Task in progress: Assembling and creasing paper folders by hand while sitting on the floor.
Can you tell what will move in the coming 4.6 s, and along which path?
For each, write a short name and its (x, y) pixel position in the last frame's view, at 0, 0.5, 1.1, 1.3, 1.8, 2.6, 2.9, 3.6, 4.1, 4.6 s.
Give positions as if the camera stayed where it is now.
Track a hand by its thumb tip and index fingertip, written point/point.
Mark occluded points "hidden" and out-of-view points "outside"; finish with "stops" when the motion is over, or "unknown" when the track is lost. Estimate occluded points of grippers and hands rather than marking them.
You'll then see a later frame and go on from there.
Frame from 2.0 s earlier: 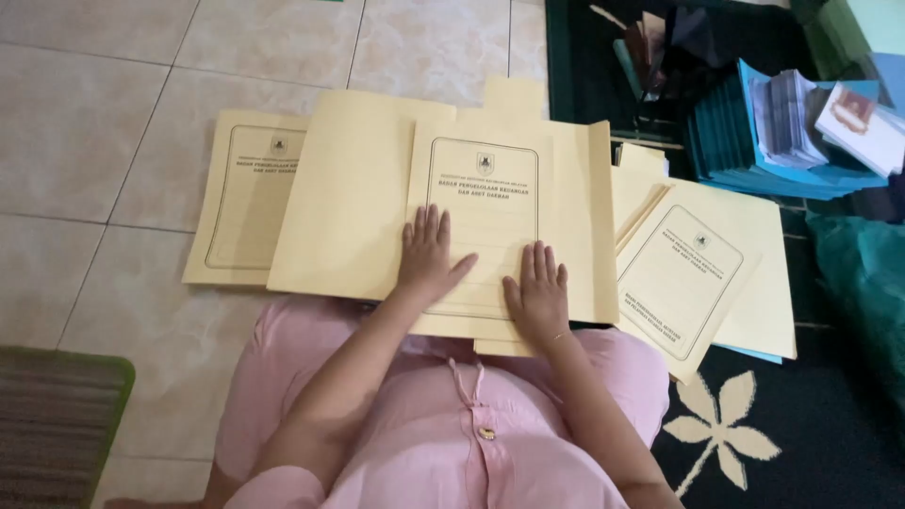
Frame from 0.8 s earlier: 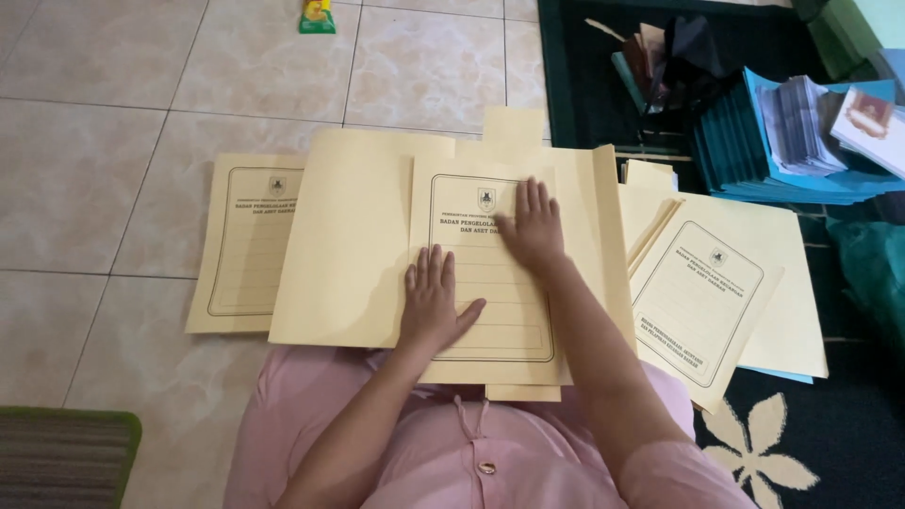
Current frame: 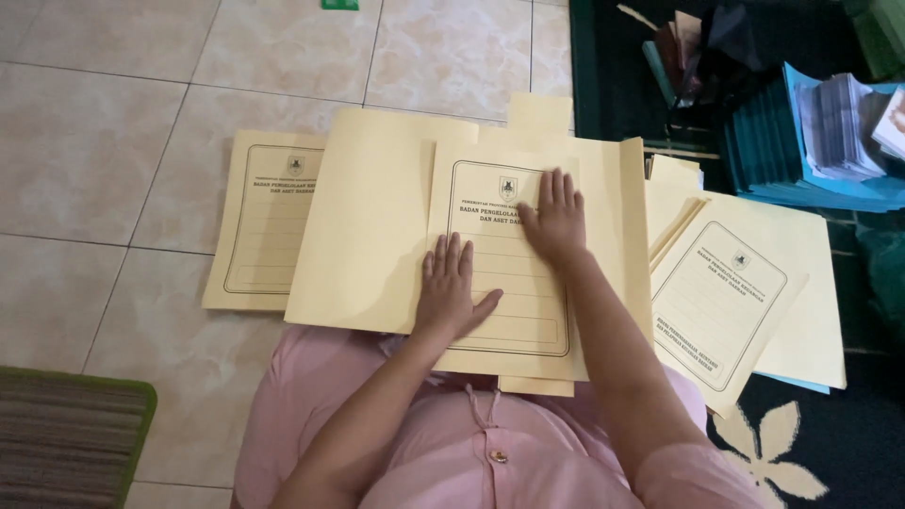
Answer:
left hand: (499, 290)/(467, 246) (499, 290)/(466, 243) (494, 209)/(462, 170) (487, 311)/(456, 264) (496, 195)/(463, 156) (493, 193)/(462, 159) (486, 291)/(460, 252) (483, 299)/(464, 261) stops
right hand: (522, 201)/(547, 175) (526, 289)/(553, 257) (524, 292)/(551, 261) (526, 294)/(553, 262) (527, 292)/(553, 260) (529, 291)/(555, 260) (529, 291)/(555, 260) (534, 222)/(554, 195) (527, 237)/(548, 208) (527, 323)/(548, 289)

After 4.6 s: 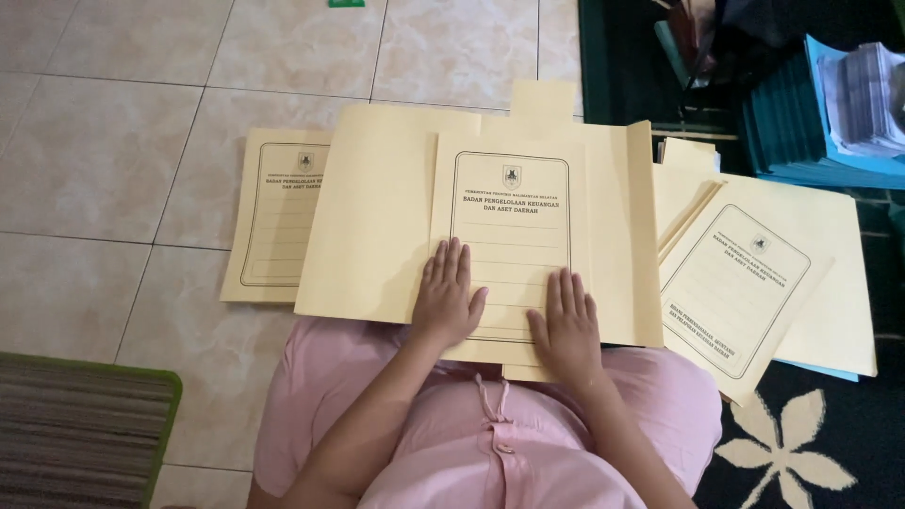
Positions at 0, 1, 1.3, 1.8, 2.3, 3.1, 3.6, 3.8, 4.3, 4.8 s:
left hand: (484, 288)/(465, 249) (488, 270)/(462, 229) (496, 186)/(471, 152) (486, 307)/(468, 266) (493, 236)/(471, 202) (497, 239)/(476, 204) (486, 296)/(470, 255) stops
right hand: (531, 311)/(554, 277) (532, 292)/(555, 259) (532, 293)/(555, 258) (533, 287)/(556, 254) (533, 289)/(556, 255) (534, 291)/(557, 256) (532, 191)/(559, 165) (534, 178)/(561, 154) (535, 278)/(559, 243) (534, 246)/(561, 216)

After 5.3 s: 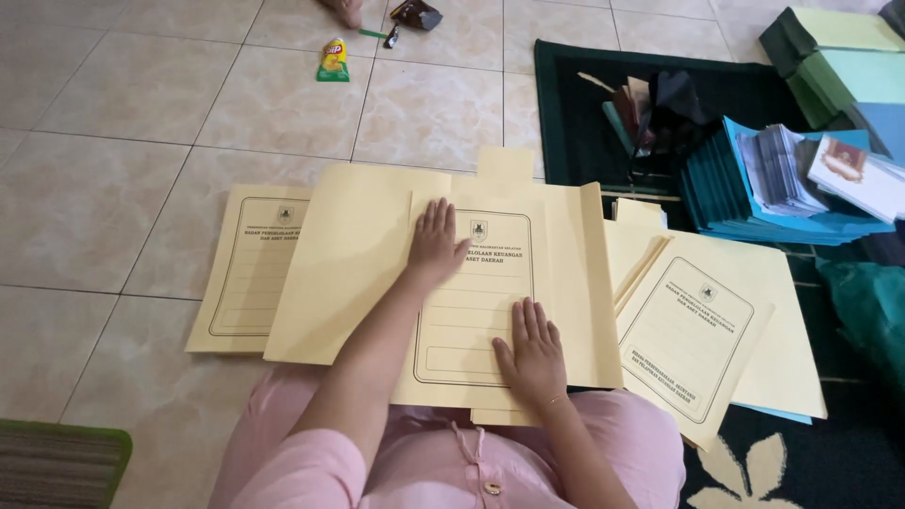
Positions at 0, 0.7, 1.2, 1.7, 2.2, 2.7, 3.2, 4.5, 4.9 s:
yellow printed paper folder: (477, 294) (477, 295) (476, 295) (473, 309) (568, 318) (709, 310) (671, 325) (661, 325) (661, 325)
yellow printed paper folder: (382, 259) (382, 259) (382, 259) (382, 259) (382, 259) (382, 259) (382, 259) (427, 264) (430, 264)
left hand: (470, 237)/(450, 206) (465, 289)/(444, 256) (448, 320)/(416, 288) (406, 326)/(373, 304) (503, 324)/(496, 300) (641, 322)/(620, 290) (639, 337)/(621, 308) (428, 312)/(402, 279) (428, 311)/(403, 279)
right hand: (496, 340)/(518, 306) (495, 339)/(517, 306) (495, 338)/(516, 303) (542, 316)/(567, 297) (617, 384)/(646, 353) (732, 373)/(765, 358) (692, 365)/(723, 363) (530, 339)/(585, 305) (533, 306)/(567, 290)

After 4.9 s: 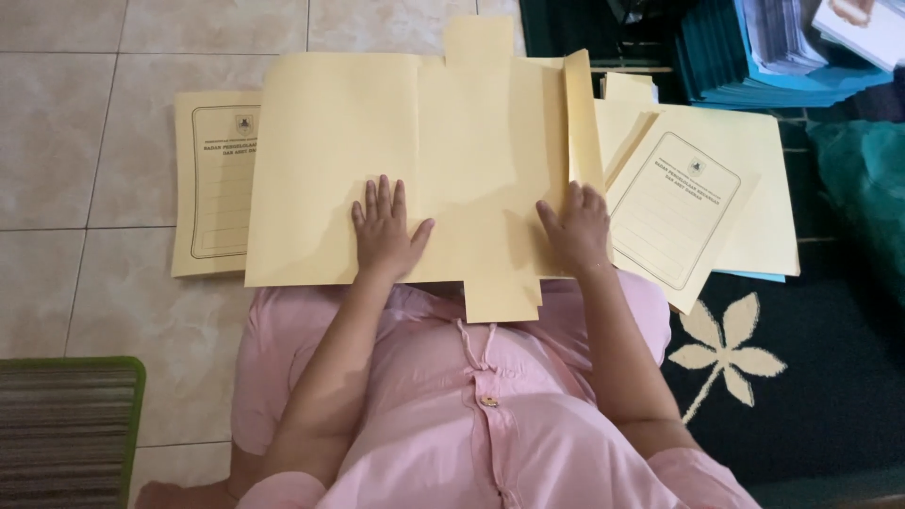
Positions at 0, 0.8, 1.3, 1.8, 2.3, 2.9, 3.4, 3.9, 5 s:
left hand: (429, 217)/(399, 186) (429, 223)/(400, 188) (432, 221)/(403, 186) (433, 221)/(404, 185) (434, 219)/(405, 183) (432, 208)/(402, 174) (459, 141)/(431, 104) (458, 214)/(438, 171) (459, 144)/(439, 108)
right hand: (539, 204)/(573, 185) (524, 212)/(550, 181) (521, 102)/(549, 82) (534, 222)/(563, 197) (521, 114)/(555, 92) (513, 197)/(549, 172) (512, 190)/(545, 168) stops

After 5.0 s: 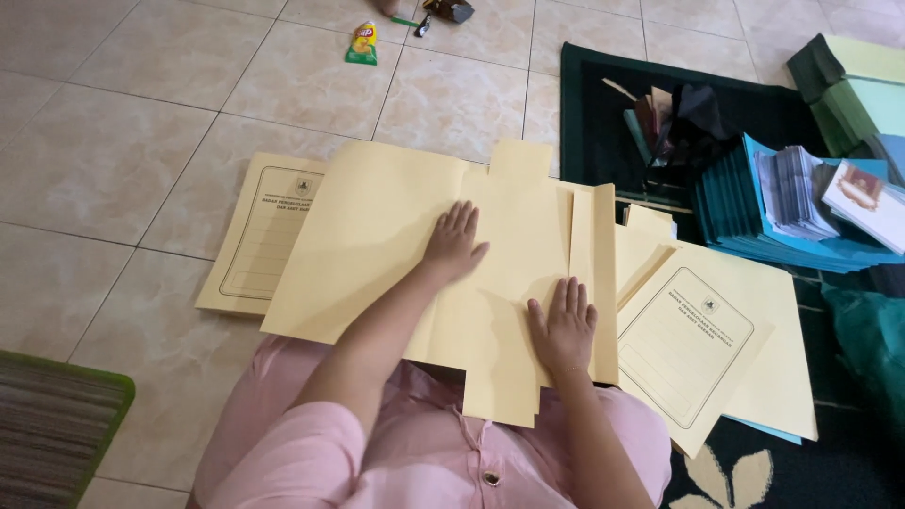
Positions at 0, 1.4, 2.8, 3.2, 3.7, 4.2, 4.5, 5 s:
left hand: (486, 245)/(473, 212) (472, 350)/(464, 296) (455, 311)/(449, 275) (452, 313)/(446, 276) (453, 315)/(446, 278) (453, 314)/(447, 276) (448, 300)/(445, 269) (368, 268)/(297, 254)
right hand: (533, 298)/(564, 283) (536, 297)/(564, 283) (491, 225)/(526, 204) (537, 194)/(559, 177) (464, 214)/(482, 191) (491, 222)/(511, 204) (493, 264)/(506, 241) (503, 335)/(558, 285)

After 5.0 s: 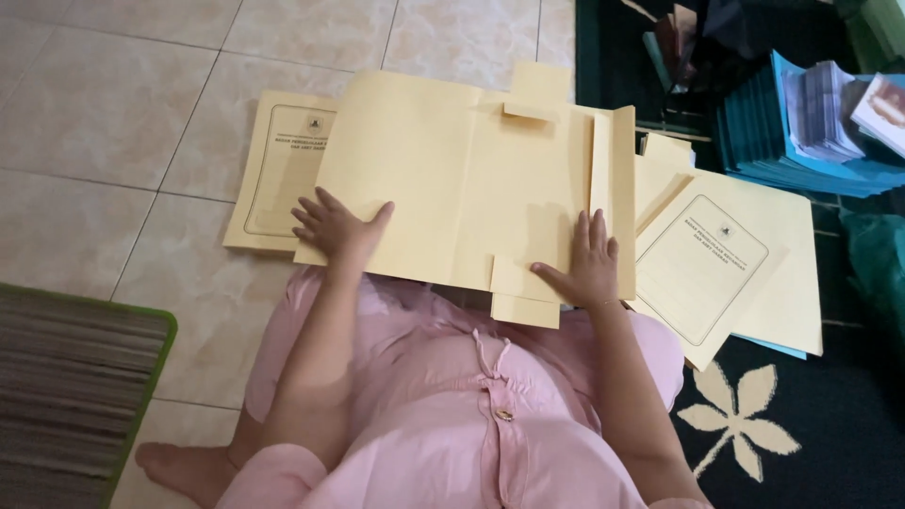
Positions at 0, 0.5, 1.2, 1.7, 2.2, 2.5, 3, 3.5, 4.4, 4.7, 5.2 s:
yellow printed paper folder: (464, 182) (467, 186) (497, 194) (544, 198) (525, 200) (515, 203) (510, 211) stops
left hand: (391, 204)/(319, 192) (353, 191)/(302, 178) (454, 151)/(441, 127) (538, 254)/(532, 218) (482, 238)/(462, 203) (493, 242)/(455, 201) (491, 248)/(456, 208) (493, 251)/(458, 211) (493, 250)/(458, 210) (493, 249)/(459, 209) (502, 232)/(465, 191)
right hand: (529, 265)/(583, 214) (533, 263)/(575, 220) (536, 261)/(577, 218) (570, 245)/(577, 217) (629, 233)/(641, 211) (518, 261)/(547, 234) (523, 159)/(553, 140) (518, 278)/(542, 251) (521, 261)/(544, 232) (529, 156)/(554, 138) (522, 261)/(543, 234)

